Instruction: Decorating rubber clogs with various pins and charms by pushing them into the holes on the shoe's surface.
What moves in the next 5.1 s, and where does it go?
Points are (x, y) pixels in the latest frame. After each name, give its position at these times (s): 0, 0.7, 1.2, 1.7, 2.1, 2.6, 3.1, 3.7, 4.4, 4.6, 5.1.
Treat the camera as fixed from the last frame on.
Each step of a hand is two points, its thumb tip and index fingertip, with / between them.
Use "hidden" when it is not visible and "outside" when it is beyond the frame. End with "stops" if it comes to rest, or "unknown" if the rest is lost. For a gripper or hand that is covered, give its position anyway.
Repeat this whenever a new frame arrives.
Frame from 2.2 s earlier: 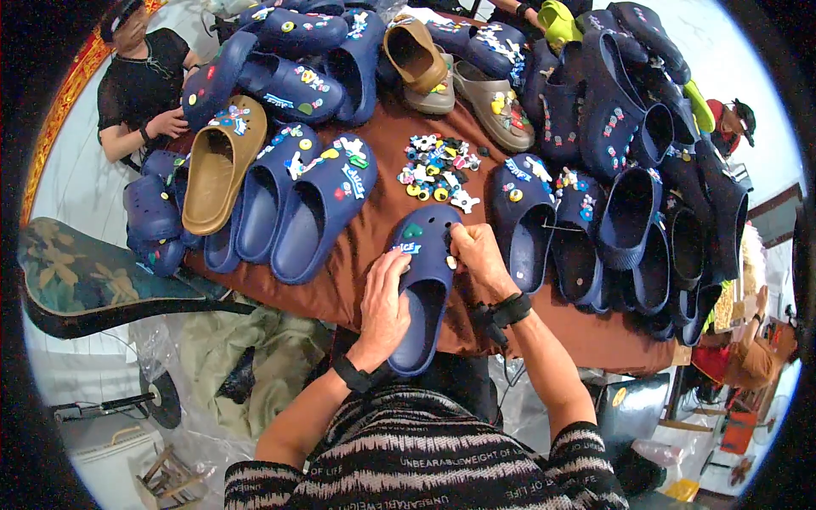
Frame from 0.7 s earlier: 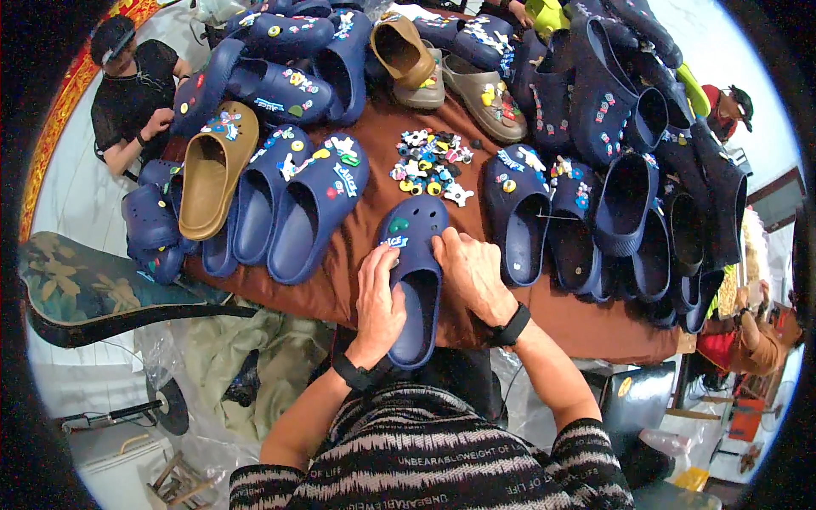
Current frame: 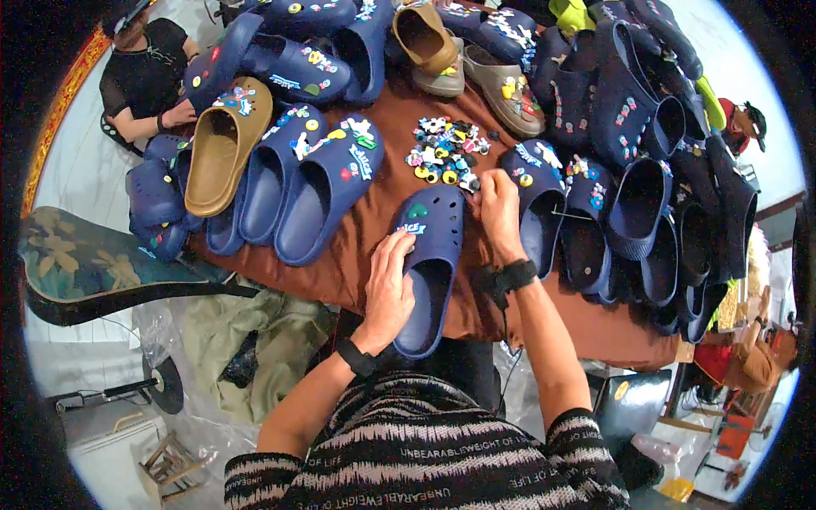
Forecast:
navy blue rubber clog: (428, 265) (427, 283) (430, 284) (429, 286) (432, 285) (433, 278) (433, 278) (435, 279) (436, 282) (435, 282) (436, 267)
left hand: (401, 275)/(409, 235) (408, 276)/(403, 228) (414, 278)/(399, 228) (416, 280)/(398, 227) (416, 281)/(396, 229) (414, 278)/(400, 229) (415, 276)/(395, 227) (418, 278)/(393, 228) (416, 279)/(394, 228) (419, 281)/(396, 230) (412, 275)/(395, 227)
right hand: (483, 174)/(476, 182) (424, 245)/(424, 226) (417, 254)/(425, 241) (418, 263)/(411, 249) (416, 261)/(420, 250) (434, 208)/(440, 211) (418, 219)/(420, 210) (412, 217)/(421, 218) (422, 248)/(416, 234) (420, 249)/(418, 237) (454, 169)/(459, 170)

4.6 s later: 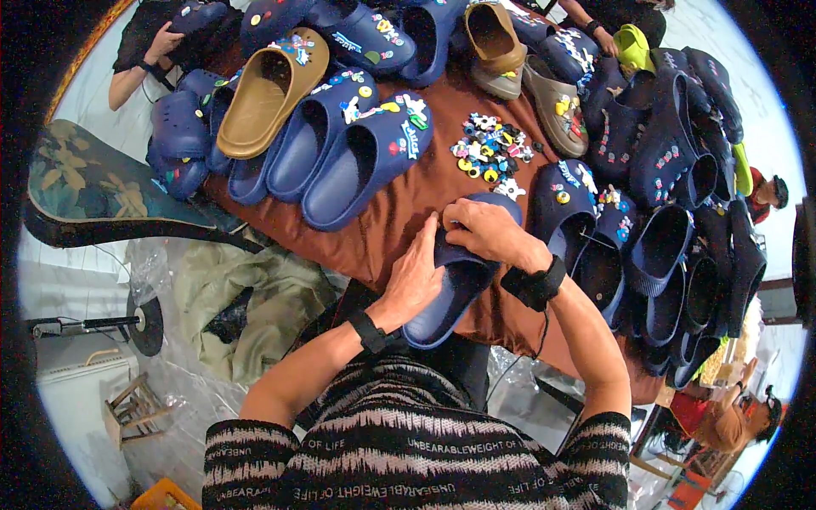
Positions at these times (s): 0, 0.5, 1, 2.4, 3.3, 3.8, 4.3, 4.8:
navy blue rubber clog: (456, 274) (460, 259) (457, 265) (449, 273) (446, 261) (446, 259) (445, 264) (452, 263)
left hand: (439, 270)/(429, 214) (434, 262)/(429, 211) (435, 264)/(435, 219) (429, 264)/(431, 212) (420, 262)/(432, 226) (418, 259)/(430, 224) (418, 262)/(431, 227) (424, 263)/(435, 222)
right hand: (450, 238)/(449, 226) (498, 168)/(503, 170) (468, 208)/(472, 199) (455, 208)/(466, 198) (493, 158)/(501, 157) (491, 184)/(490, 198) (488, 181)/(491, 184) (509, 170)/(510, 170)

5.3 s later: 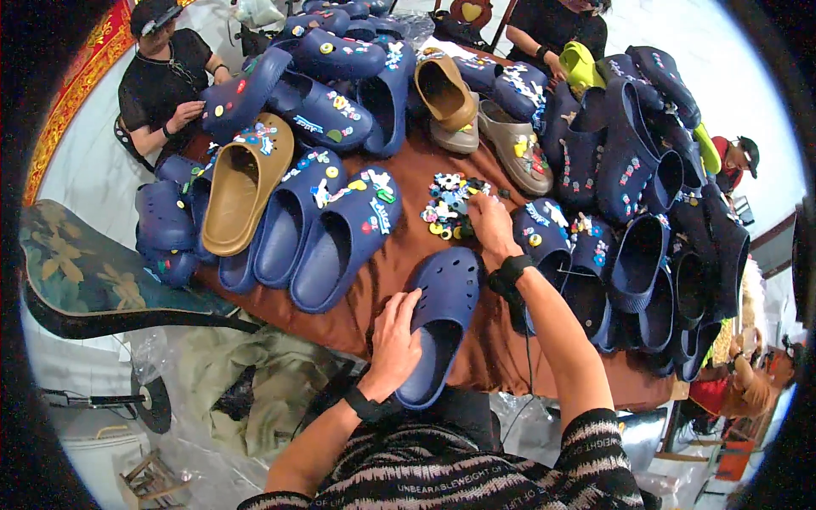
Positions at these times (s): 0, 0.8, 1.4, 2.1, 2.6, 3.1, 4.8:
white rabbit charm: hidden (451, 202) (470, 262) (465, 267) (462, 268) (468, 263) (466, 258)
left hand: (413, 330)/(417, 290) (413, 329)/(415, 289) (411, 327)/(413, 289) (411, 329)/(413, 289) (409, 327)/(412, 290) (427, 319)/(428, 279) unknown
right hand: (470, 210)/(472, 202) (451, 208)/(454, 198) (471, 258)/(470, 258) (464, 264)/(474, 256) (464, 267)/(479, 259) (467, 264)/(475, 258) (460, 268)/(458, 240)

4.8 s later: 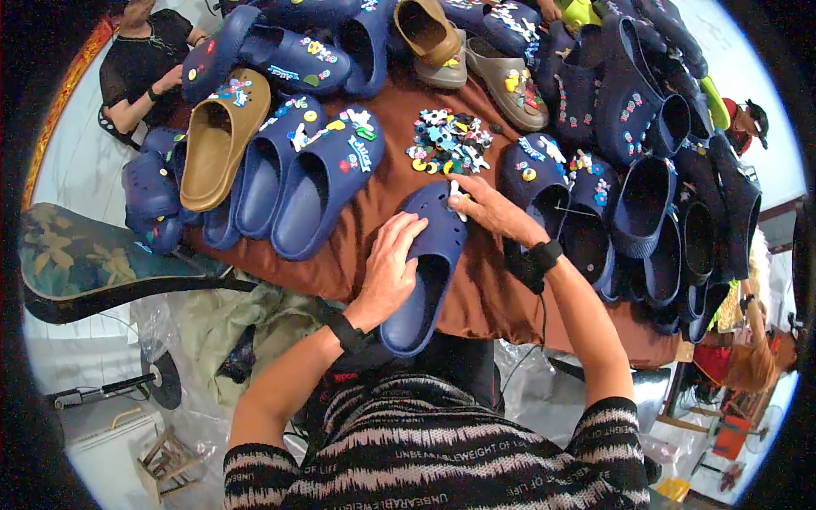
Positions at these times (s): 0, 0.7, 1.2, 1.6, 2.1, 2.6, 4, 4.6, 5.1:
white rabbit charm: (455, 195) (460, 189) (471, 191) (447, 196) (444, 200) (442, 205) (430, 201) (431, 197) (425, 195)
right hand: (449, 205)/(448, 177) (454, 194)/(455, 182) (468, 189)/(470, 195) (447, 194)/(452, 193) (440, 198)/(450, 182) (443, 207)/(449, 181) (454, 208)/(436, 196) (459, 201)/(438, 197) (484, 152)/(475, 144)

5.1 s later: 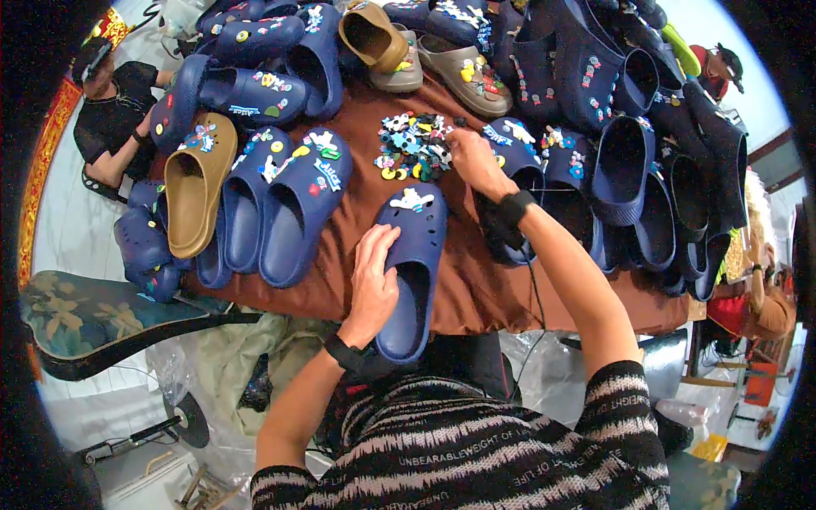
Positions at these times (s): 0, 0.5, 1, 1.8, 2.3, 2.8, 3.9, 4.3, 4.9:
navy blue rubber clog: (411, 268) (399, 272) (398, 273) (398, 272) (400, 273) hidden (393, 275) stops
white rabbit charm: (412, 200) (412, 200) (412, 200) (412, 200) (412, 200) (412, 200) (412, 200) (395, 194) (370, 185)
right hand: (453, 148)/(444, 142) (450, 141)/(453, 134) (440, 179)/(440, 183) (426, 217)/(421, 209) (434, 214)/(431, 208) (424, 214)/(423, 207) (423, 208)/(423, 200) (419, 206)/(420, 199) (386, 174)/(385, 166)

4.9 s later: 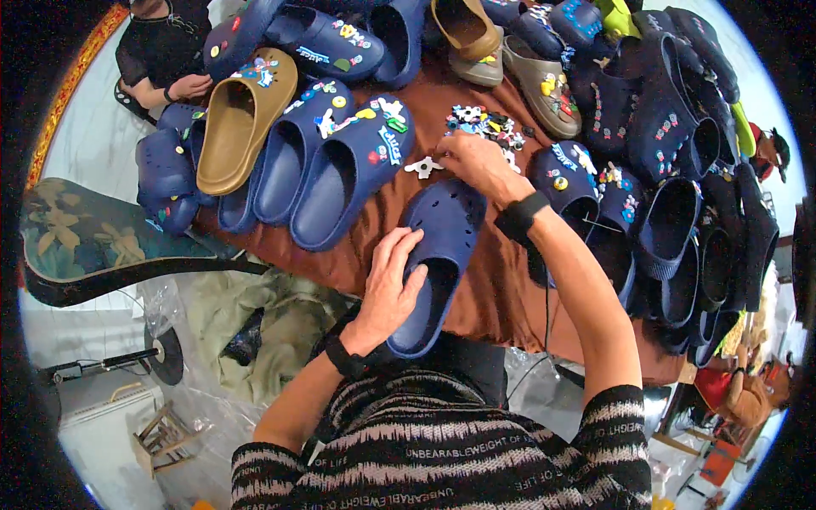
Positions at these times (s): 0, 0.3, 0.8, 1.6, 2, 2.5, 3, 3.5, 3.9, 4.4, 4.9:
white rabbit charm: (423, 167) (426, 168) (458, 187) (453, 199) (455, 196) stops
right hand: (445, 161)/(445, 152) (433, 169)/(430, 159) (472, 197)/(468, 185) (470, 217)/(462, 203) (470, 203)/(466, 193) (470, 217)/(465, 196) (510, 174)/(511, 171) (490, 181)/(504, 172) (492, 206)/(493, 198) (485, 221)/(479, 206) (491, 226)/(474, 208)

